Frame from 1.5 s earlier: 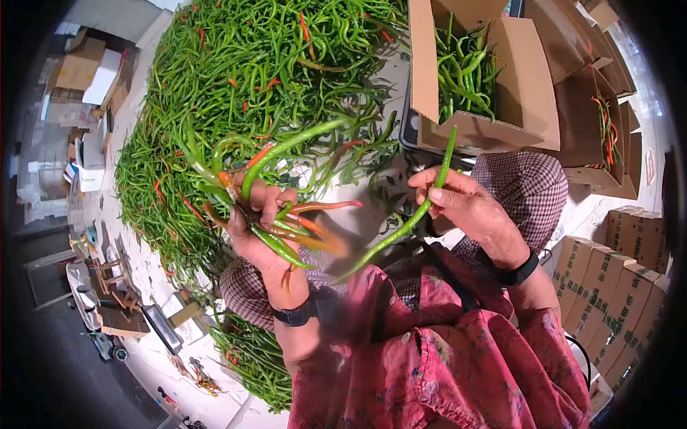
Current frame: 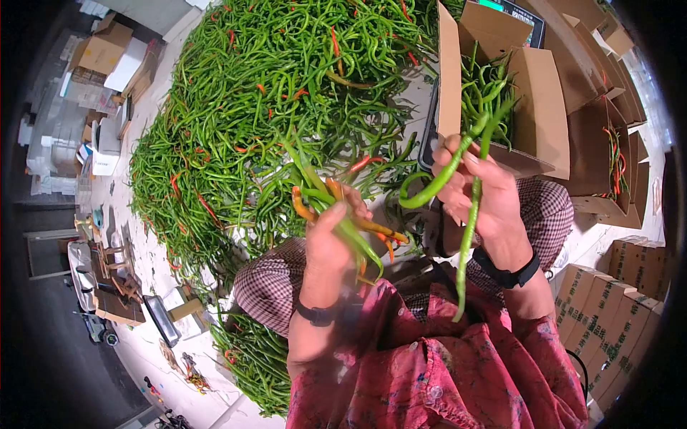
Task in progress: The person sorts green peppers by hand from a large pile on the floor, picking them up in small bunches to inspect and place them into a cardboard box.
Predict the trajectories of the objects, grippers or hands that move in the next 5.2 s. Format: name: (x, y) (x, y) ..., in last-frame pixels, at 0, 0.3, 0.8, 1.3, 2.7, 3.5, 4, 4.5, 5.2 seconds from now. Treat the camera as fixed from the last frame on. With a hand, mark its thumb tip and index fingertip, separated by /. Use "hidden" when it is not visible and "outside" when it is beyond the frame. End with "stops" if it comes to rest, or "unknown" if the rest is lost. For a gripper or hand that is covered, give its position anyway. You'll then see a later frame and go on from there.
bunch of green and orange peppers: (335, 209) (337, 210) (347, 206) (352, 212) (229, 358) (259, 343) (275, 336) (269, 339) (269, 306)
long thin green pepper: (473, 209) (477, 213) (446, 190) (442, 183) (353, 326) (295, 356) (271, 366) (263, 377) (264, 356)
curved green pepper: (449, 172) (461, 188) (427, 188) (358, 211) hidden hidden hidden hidden hidden
left hand: (340, 204)/(343, 189) (345, 207)/(345, 189) (358, 210)/(360, 181) (358, 215)/(364, 193) (241, 372)/(241, 368) (265, 386)/(256, 365) (254, 386)/(249, 374) (252, 388)/(261, 376) (316, 364)/(314, 357)
right hand: (467, 147)/(446, 138) (484, 175)/(447, 159) (422, 194)/(409, 183) (415, 188)/(407, 190) (350, 313)/(345, 301) (251, 380)/(244, 372) (250, 352)/(249, 355) (246, 365)/(238, 363) (240, 333)/(224, 323)

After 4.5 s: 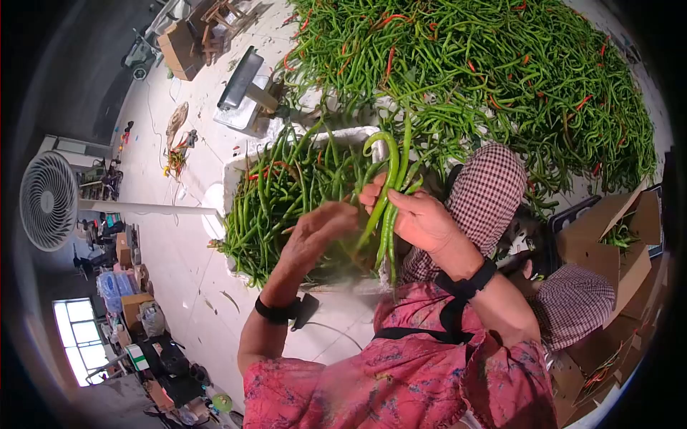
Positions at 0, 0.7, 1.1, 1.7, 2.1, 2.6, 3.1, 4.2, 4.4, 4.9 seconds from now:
bunch of green and orange peppers: (390, 193) (474, 174) (485, 179) (464, 162) (347, 203) hidden hidden hidden hidden hidden
long thin green pepper: (391, 220) (478, 206) (487, 216) (493, 216) (513, 210) (533, 222) (565, 229) (569, 238) (567, 239) (578, 235)
green pepper with orange tip: hidden (461, 224) (473, 225) (491, 206) (521, 198) (544, 215) (589, 212) (592, 222) (591, 219) (463, 162)
left hand: (347, 218)/(353, 216) (381, 257)/(387, 249) (401, 199)/(407, 192) (460, 195)/(459, 192) (329, 224)/(320, 208) (490, 242)/(487, 245) (519, 255)/(517, 253) (545, 252)/(554, 240) (545, 250)/(554, 240) (435, 219)/(437, 212)
right hand: (393, 191)/(377, 179) (499, 165)/(483, 141) (515, 172)/(499, 143) (516, 167)/(495, 140) (547, 163)/(524, 128) (572, 178)/(555, 137) (582, 208)/(569, 159) (591, 205)/(586, 188) (588, 203)/(582, 188) (610, 209)/(593, 182)

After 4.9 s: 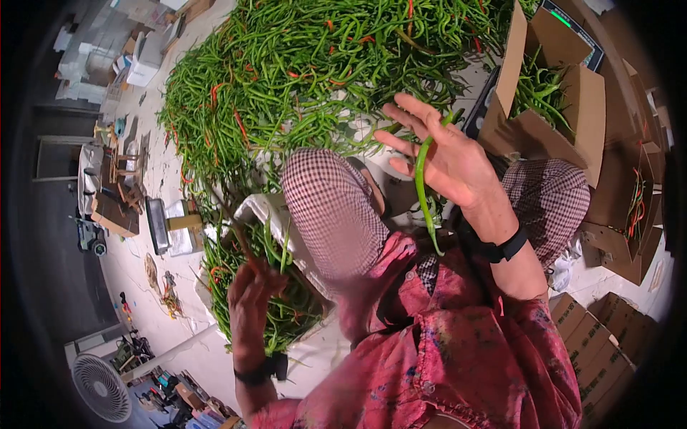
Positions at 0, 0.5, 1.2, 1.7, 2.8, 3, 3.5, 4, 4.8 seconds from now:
green pepper with orange tip: (238, 231) (279, 283) hidden hidden hidden hidden hidden hidden hidden
bunch of green peppers: hidden hidden hidden hidden (313, 123) (336, 107) (331, 123) (272, 45) (379, 75)
left hand: (260, 278)/(267, 267) (411, 222)/(412, 205) (415, 186)/(427, 184) (269, 247)/(269, 239) (302, 129)/(301, 120) (324, 111)/(326, 102) (315, 126)/(316, 119) (285, 39)/(286, 35) (393, 74)/(393, 57)
right hand: (438, 110)/(400, 100) (419, 148)/(393, 131) (445, 162)/(427, 158) (434, 168)/(430, 167) (406, 162)/(405, 168) (406, 167)/(405, 172) (407, 161)/(405, 168) (404, 123)/(399, 125) (440, 110)/(429, 132)

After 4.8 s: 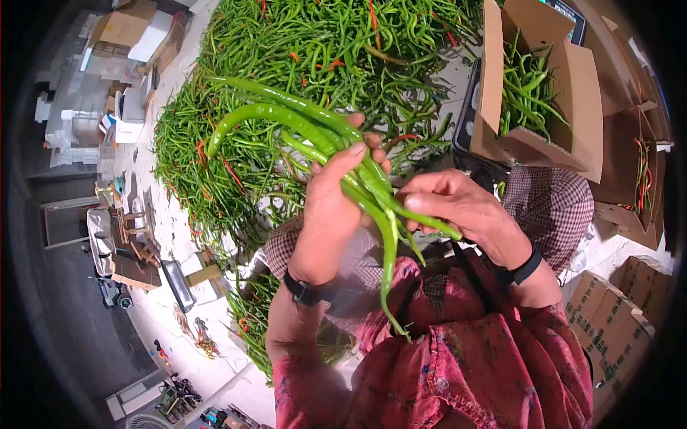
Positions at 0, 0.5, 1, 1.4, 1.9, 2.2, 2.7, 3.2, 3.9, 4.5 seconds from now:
bunch of green peppers: (343, 156) (372, 174) (359, 171) (372, 173) (368, 173) (374, 183) (357, 180) (359, 182) (369, 208) (392, 201)
pair of thick green peppers: hidden (424, 228) (473, 169) (377, 128) (407, 131) (445, 137) (511, 105) (462, 135) (520, 124) hidden
pair of straight green peppers: hidden hidden hidden hidden hidden hidden (340, 146) (337, 142) (353, 171) (436, 129)
left hand: (359, 148)/(356, 119) (387, 176)/(382, 144) (384, 182)/(373, 153) (402, 189)/(387, 157) (382, 181)/(380, 149) (375, 173)/(387, 158) (358, 168)/(359, 142) (355, 172)/(365, 146) (365, 210)/(385, 181) (388, 177)/(397, 166)
right hand: (414, 189)/(407, 209) (406, 203)/(406, 212) (452, 185)/(442, 180) (360, 156)/(367, 135) (387, 150)/(392, 146) (417, 143)/(423, 139) (511, 78)/(497, 80) (448, 107)/(427, 106) (411, 206)/(399, 182) (452, 163)/(446, 155)

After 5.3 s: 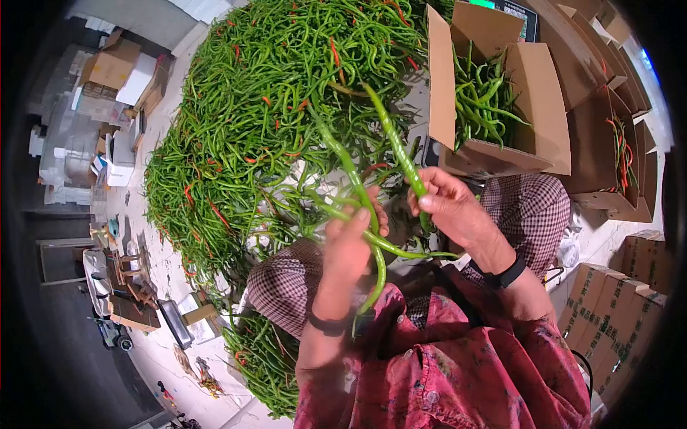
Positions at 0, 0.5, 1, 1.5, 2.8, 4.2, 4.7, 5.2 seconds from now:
bunch of green peppers: (365, 220) (383, 224) (378, 224) (389, 204) (386, 198) (407, 212) (387, 209) (196, 275)
pair of straight green peppers: (403, 156) (387, 180) (535, 57) (483, 109) (477, 102) stops
long wavy green pepper: hidden hidden hidden hidden (396, 234) (435, 215) (447, 215) (479, 165)
left hand: (367, 212)/(372, 191) (381, 216)/(386, 195) (373, 194)/(380, 185) (394, 182)/(398, 177) (384, 175)/(388, 160) (394, 200)/(401, 187) (372, 190)/(381, 183) (203, 293)/(205, 271)
right hand: (423, 201)/(410, 180) (385, 230)/(385, 203) (526, 56)/(521, 56) (483, 135)/(492, 125) (482, 218)/(473, 210) (435, 214)/(424, 215) (449, 199)/(445, 211) (493, 152)/(471, 163)

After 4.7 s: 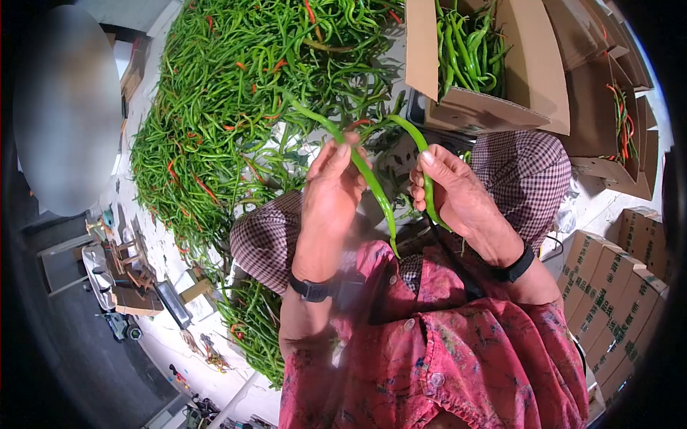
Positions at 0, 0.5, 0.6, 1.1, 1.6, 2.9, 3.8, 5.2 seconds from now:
bunch of green peppers: (360, 166) (168, 255) (189, 283) hidden hidden hidden hidden hidden
long wavy green pepper: (427, 172) (461, 112) (469, 98) (563, 13) hidden hidden hidden hidden
left hand: (340, 146)/(352, 138) (176, 272)/(178, 249) (206, 298)/(208, 290) (273, 298)/(268, 294) (283, 225)/(281, 216) (289, 166)/(276, 169) (286, 160)/(275, 167) (284, 160)/(267, 165)
right hand: (429, 153)/(425, 167) (478, 98)/(450, 109) (485, 90)/(460, 100) (578, 25)/(551, 13) (367, 166)/(360, 166) (371, 158)/(369, 161) stops

